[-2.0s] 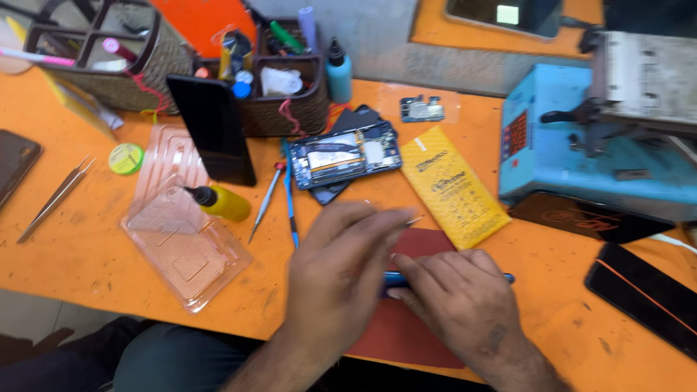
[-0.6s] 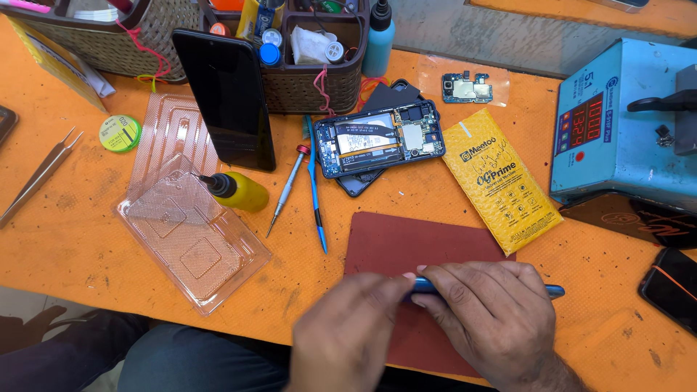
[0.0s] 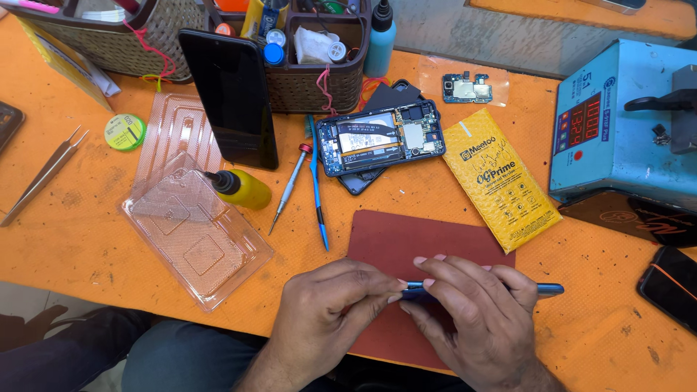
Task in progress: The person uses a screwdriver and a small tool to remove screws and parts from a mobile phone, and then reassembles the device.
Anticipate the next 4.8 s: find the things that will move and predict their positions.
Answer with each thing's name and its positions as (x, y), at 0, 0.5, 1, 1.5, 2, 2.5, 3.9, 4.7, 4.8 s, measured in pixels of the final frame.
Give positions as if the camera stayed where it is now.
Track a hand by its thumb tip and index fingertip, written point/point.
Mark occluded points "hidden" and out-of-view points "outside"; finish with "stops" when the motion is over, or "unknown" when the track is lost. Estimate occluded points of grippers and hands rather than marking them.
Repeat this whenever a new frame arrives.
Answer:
blue smartphone body: (474, 291) (468, 293) (463, 285) (452, 306) (472, 308) (453, 308) (452, 314) (454, 320) (453, 320)
black phone back cover: hidden hidden (458, 294) (465, 301) (483, 294) (469, 296) (462, 321) (465, 327) (464, 328)
silver razor blade: (401, 286) (399, 290) (367, 264) hidden hidden hidden hidden hidden hidden
left hand: (393, 298)/(397, 283) (387, 300)/(390, 289) (357, 272)/(359, 254) (447, 369)/(460, 247) (459, 354)/(457, 249) (481, 372)/(466, 251) (445, 391)/(466, 240) (440, 380)/(467, 252) (438, 379)/(464, 248)
right hand: (406, 305)/(432, 284) (414, 312)/(427, 300) (432, 306)/(438, 280) (480, 314)/(468, 255) (489, 311)/(463, 247) (475, 299)/(479, 242) (496, 358)/(468, 335) (503, 380)/(477, 355) (508, 387)/(472, 355)

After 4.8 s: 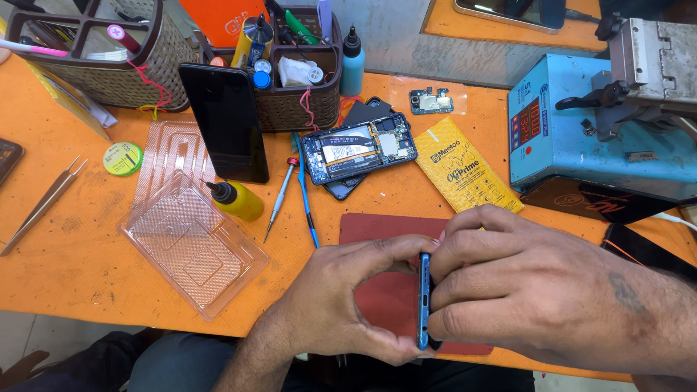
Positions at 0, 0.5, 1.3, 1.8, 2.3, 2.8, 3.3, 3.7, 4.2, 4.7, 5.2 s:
blue smartphone body: (424, 302) (417, 295) (448, 286) (449, 279) (427, 283) (413, 291) (411, 287) (409, 284) (393, 279) (402, 287) (403, 286)
black phone back cover: (433, 307) (427, 303) (459, 284) (465, 280) (436, 287) (423, 291) (421, 288) (422, 285) (419, 285) (422, 285) (429, 279)
left hand: (417, 359)/(430, 241) (413, 350)/(421, 236) (454, 350)/(476, 342) (455, 352)/(479, 354) (438, 340)/(393, 208) (426, 324)/(403, 210) (426, 329)/(409, 228) (438, 329)/(405, 228) (421, 316)/(374, 209) (415, 295)/(372, 208) (412, 288)/(370, 210)
right hand: (468, 347)/(439, 325) (460, 329)/(444, 322) (541, 246)/(498, 196) (471, 276)/(437, 205) (443, 308)/(426, 228) (424, 302)/(422, 225) (406, 315)/(424, 239) (425, 281)/(420, 246) (402, 337)/(411, 247) (427, 303)/(414, 243) (437, 286)/(414, 243)

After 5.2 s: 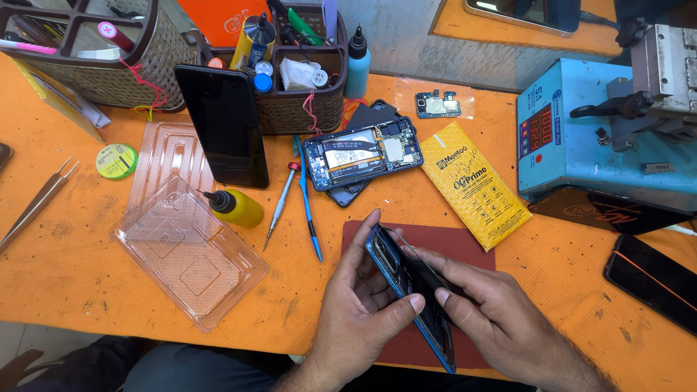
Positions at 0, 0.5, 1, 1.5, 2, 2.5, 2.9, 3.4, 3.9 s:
blue smartphone body: (407, 297) (405, 299) (389, 286) (351, 290) (419, 325) (401, 325) (412, 316) (401, 316) (407, 317)
black phone back cover: (432, 289) (446, 271) (459, 260) (518, 282) (479, 244) (516, 272) (481, 247) (436, 241) (451, 242)
silver screwdriver with red cap: (281, 204) (281, 204) (281, 204) (281, 204) (281, 204) (281, 204) (281, 204) (271, 196) (281, 219)
left hand: (417, 300)/(373, 217) (406, 293)/(376, 222) (389, 267)/(378, 237) (366, 288)/(363, 233) (438, 337)/(468, 289) (367, 373)/(363, 294) (374, 350)/(371, 283) (275, 218)/(266, 181) (288, 235)/(268, 186)
right hand: (442, 297)/(418, 251) (463, 279)/(434, 254) (489, 249)/(460, 232) (529, 265)/(510, 251) (494, 234)/(488, 213) (530, 262)/(534, 240) (491, 229)/(486, 212) (431, 260)/(431, 233) (444, 362)/(436, 275)

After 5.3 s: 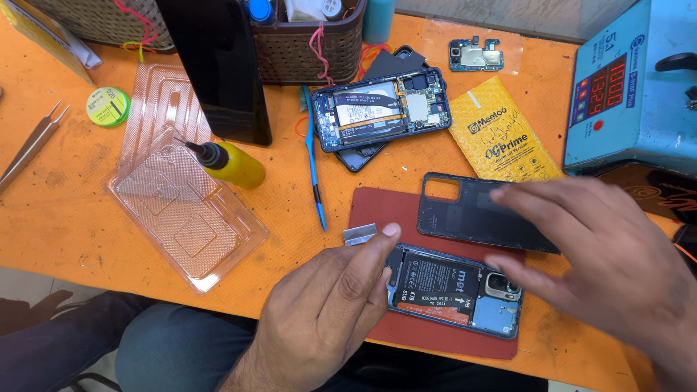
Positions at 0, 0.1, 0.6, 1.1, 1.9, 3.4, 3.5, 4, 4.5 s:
black phone back cover: (489, 213) (489, 213) (439, 201) (453, 203) (424, 214) stops
left hand: (385, 272)/(386, 224) (387, 272)/(387, 222) (384, 277)/(404, 235) (393, 293)/(409, 257) (403, 292)/(417, 251) (401, 289)/(383, 236) (403, 294)/(397, 239) (391, 309)/(416, 259) (395, 313)/(424, 278)
right hand: (498, 267)/(508, 199) (485, 257)/(487, 183) (428, 244)/(431, 165) (477, 237)/(468, 172) (493, 228)/(468, 172) (425, 261)/(425, 245) (435, 246)/(432, 229) (437, 241)/(433, 223) (438, 240)/(433, 218)

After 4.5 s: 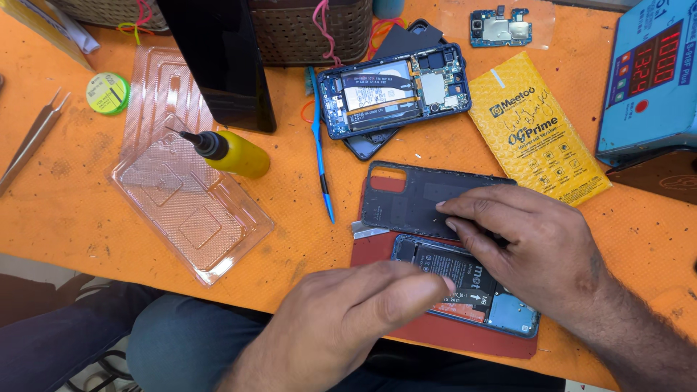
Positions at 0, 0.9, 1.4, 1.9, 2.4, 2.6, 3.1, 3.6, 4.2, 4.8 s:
blue smartphone body: (463, 286) (466, 284) (469, 285) (462, 285) (459, 284) (460, 285) (460, 285) (456, 288) (447, 286) (445, 283)
silver screwdriver with red cap: hidden hidden hidden (384, 274) (388, 277) (391, 278) (367, 257) (359, 269) (360, 364) (374, 338)
left hand: (405, 312)/(437, 277) (422, 309)/(441, 280) (416, 315)/(437, 274) (418, 286)/(393, 232) (417, 289)/(394, 234) (421, 290)/(393, 239) (393, 273)/(371, 207) (395, 286)/(365, 255) (377, 333)/(366, 339) (382, 325)/(369, 350)
right hand: (453, 231)/(448, 208) (438, 282)/(428, 250) (437, 279)/(434, 250) (429, 300)/(421, 265) (425, 299)/(418, 266) (423, 301)/(417, 269) (448, 239)/(443, 215) (435, 283)/(423, 258) (419, 309)/(413, 278) (418, 309)/(414, 280)

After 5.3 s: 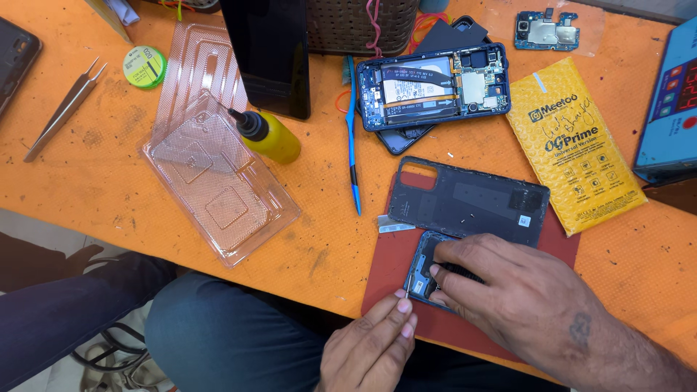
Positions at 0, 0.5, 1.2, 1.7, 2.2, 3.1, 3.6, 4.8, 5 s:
blue smartphone body: (476, 286) (478, 292) (473, 287) (477, 290) (477, 293) (491, 287) (427, 288) (434, 289) (434, 289)
silver screwdriver with red cap: (405, 305) (376, 351) (402, 305) (397, 329) (346, 358) (308, 318) (317, 305) hidden hidden
left hand: (416, 316)/(403, 331) (401, 310)/(390, 318) (413, 314)/(397, 330) (406, 312)/(396, 322) (384, 326)/(363, 329) (347, 308)/(308, 280) (360, 303)/(282, 268) (480, 316)/(486, 279) (492, 316)/(499, 276)
right hand: (442, 306)/(447, 284) (442, 310)/(447, 286) (438, 307)/(443, 282) (438, 306)/(445, 283) (426, 310)/(426, 271) (542, 354)/(577, 271) (478, 339)/(504, 258) (520, 243)/(522, 218) (524, 240)/(525, 219)

